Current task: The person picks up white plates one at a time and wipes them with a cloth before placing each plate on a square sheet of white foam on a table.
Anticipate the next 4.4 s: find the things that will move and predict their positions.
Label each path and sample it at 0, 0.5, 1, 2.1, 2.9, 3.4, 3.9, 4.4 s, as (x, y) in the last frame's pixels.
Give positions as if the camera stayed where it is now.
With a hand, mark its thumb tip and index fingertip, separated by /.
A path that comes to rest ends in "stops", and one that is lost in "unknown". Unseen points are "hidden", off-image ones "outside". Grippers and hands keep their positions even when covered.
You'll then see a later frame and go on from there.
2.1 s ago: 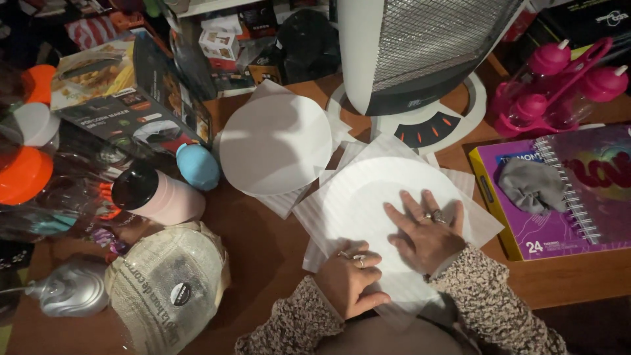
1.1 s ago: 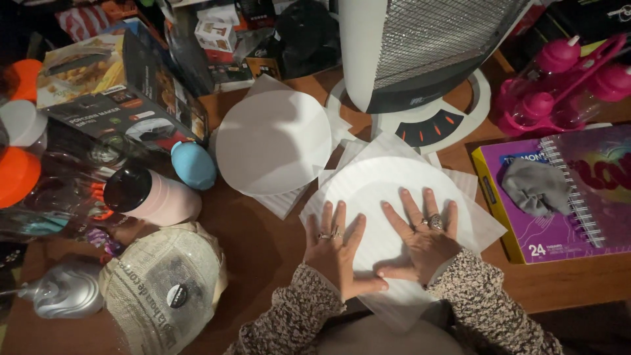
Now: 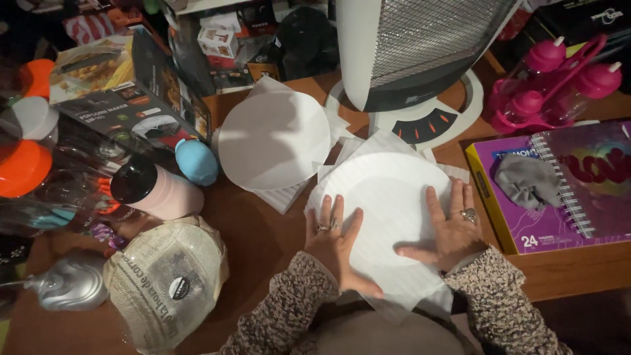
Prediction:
left hand: (377, 296)/(357, 210) (379, 298)/(360, 213) (365, 298)/(368, 224) (339, 283)/(365, 227) (269, 184)/(230, 174) (249, 187)/(222, 179) (250, 185)/(224, 175) (247, 180)/(221, 176)
right hand: (400, 254)/(428, 190) (400, 257)/(430, 186) (401, 238)/(416, 178) (378, 162)/(380, 135) (366, 194)/(361, 172) (334, 130)/(332, 124) (328, 123)/(334, 122) (321, 132)/(327, 130)

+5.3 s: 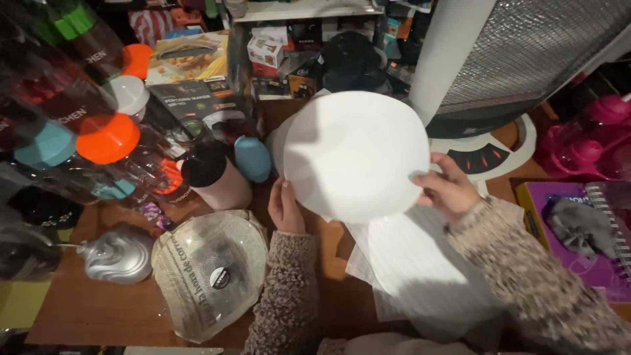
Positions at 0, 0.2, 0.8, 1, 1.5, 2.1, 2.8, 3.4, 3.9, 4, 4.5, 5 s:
white plate: (357, 156) (396, 192) (442, 245) stops
gray cloth: (582, 227) (582, 227) (582, 227) (582, 227) (582, 227) (582, 227) (572, 220) (440, 194) (417, 282) (416, 281) (406, 201) (491, 242)
left hand: (287, 184)/(291, 179) (311, 192)/(314, 182) (369, 233)/(369, 230) (371, 234)/(370, 231) (372, 235)/(370, 235) (373, 235)/(370, 235) (371, 222)/(371, 209) stops
right hand: (410, 177)/(420, 155) (470, 217)/(469, 191) (512, 275)/(517, 255) (510, 275)/(519, 256) (514, 273)/(523, 253) (530, 257)/(537, 243) (558, 228)/(559, 203) (440, 211)/(422, 193) (431, 285)/(398, 286) (435, 292)/(401, 292) (408, 222)/(386, 217) (504, 264)/(483, 260)

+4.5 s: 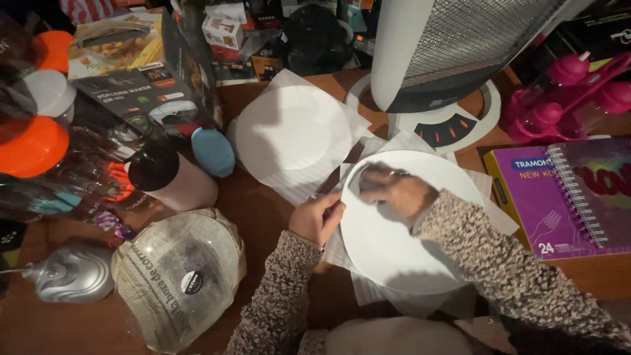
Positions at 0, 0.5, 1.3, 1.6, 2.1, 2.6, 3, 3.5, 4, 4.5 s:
gray cloth: (375, 180) (460, 212) (434, 221) (391, 247) (362, 182) (412, 167) (394, 180) (388, 204) (393, 206) (402, 172)
left hand: (343, 211)/(341, 198) (342, 208)/(339, 196) (344, 211)/(344, 198) (341, 209)/(344, 199) (345, 210)/(343, 202) (347, 214)/(344, 198) (347, 213)/(344, 198) (355, 215)/(356, 193) (379, 248)/(375, 204) (379, 254)/(375, 208)
right hand: (378, 202)/(356, 200) (473, 233)/(453, 231) (434, 246)/(416, 231) (402, 261)/(378, 261) (367, 203)/(349, 193) (420, 186)/(398, 171) (392, 200)/(381, 186) (390, 229)/(374, 211) (391, 235)/(371, 215) (399, 198)/(380, 178)

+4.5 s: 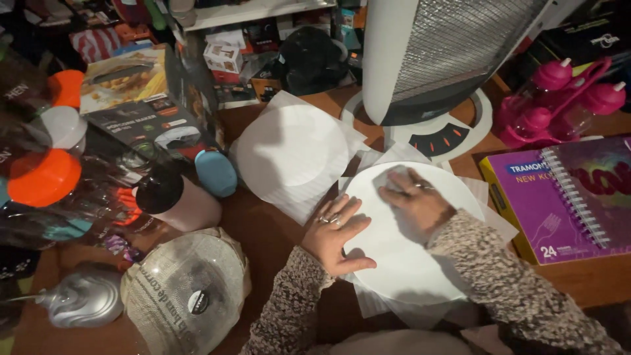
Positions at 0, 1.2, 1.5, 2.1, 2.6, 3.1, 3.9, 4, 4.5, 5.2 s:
gray cloth: (395, 183) (456, 238) (434, 185) (381, 185) (455, 230) (384, 273) (426, 166) (443, 162) (518, 172) (526, 176)
left hand: (376, 266)/(369, 221) (374, 265)/(362, 214) (374, 270)/(351, 198) (373, 271)/(345, 197) (358, 288)/(341, 195) (365, 287)/(337, 195) (359, 292)/(339, 195) (361, 291)/(338, 194) (360, 284)/(337, 195) (309, 215)/(302, 199)
right hand: (394, 209)/(374, 191) (459, 264)/(440, 251) (445, 211)/(414, 192) (392, 212)/(367, 195) (471, 252)/(445, 248) (413, 292)/(376, 293) (439, 184)/(410, 172) (452, 176)/(432, 163) (516, 181)/(509, 162) (441, 228)/(429, 204)

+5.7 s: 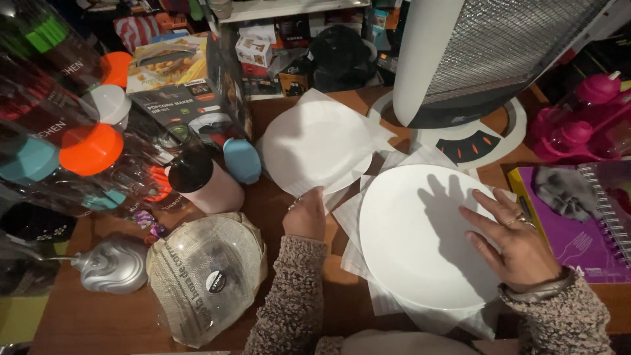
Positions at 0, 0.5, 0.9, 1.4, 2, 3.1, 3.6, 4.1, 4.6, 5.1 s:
square white foam sheet: (323, 144) (376, 153) (413, 186) (431, 240) stops
left hand: (319, 197)/(318, 190) (365, 227)/(366, 226) (380, 260)/(389, 258) (377, 235)/(375, 224) (360, 216)/(347, 205) (389, 254)/(387, 222) (385, 255)/(386, 224) stops
right hand: (472, 240)/(464, 215) (469, 241)/(470, 202) (481, 237)/(502, 194) (507, 247)/(525, 203) (513, 235)/(552, 190) (429, 299)/(422, 231) (453, 327)/(434, 262) (448, 326)/(424, 298) (458, 340)/(412, 277) (414, 276)/(401, 229)

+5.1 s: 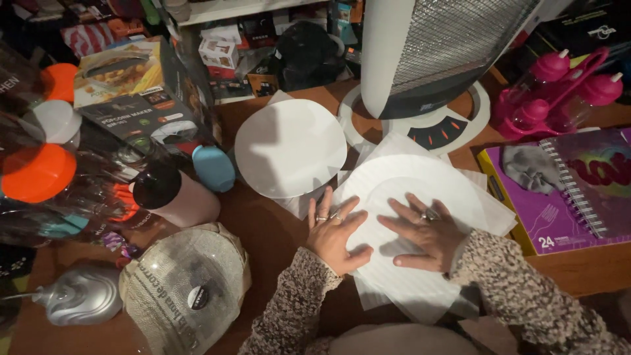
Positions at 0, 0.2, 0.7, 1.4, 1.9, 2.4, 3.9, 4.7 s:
white plate: (291, 148) (291, 148) (291, 148) (288, 150) (284, 147) (285, 148) (415, 220) (415, 222)
left hand: (368, 250)/(366, 214) (368, 251)/(366, 215) (372, 247)/(360, 207) (251, 193)/(247, 188) (239, 195)/(251, 187) (239, 193)/(253, 186) (334, 223)/(336, 212) (339, 225)/(339, 214)
right hand: (396, 264)/(380, 220) (389, 251)/(374, 203) (373, 204)/(370, 169) (331, 139)/(338, 128) (333, 150)/(330, 133) (330, 148)/(338, 134) (486, 248)/(485, 228) (480, 254)/(483, 232)

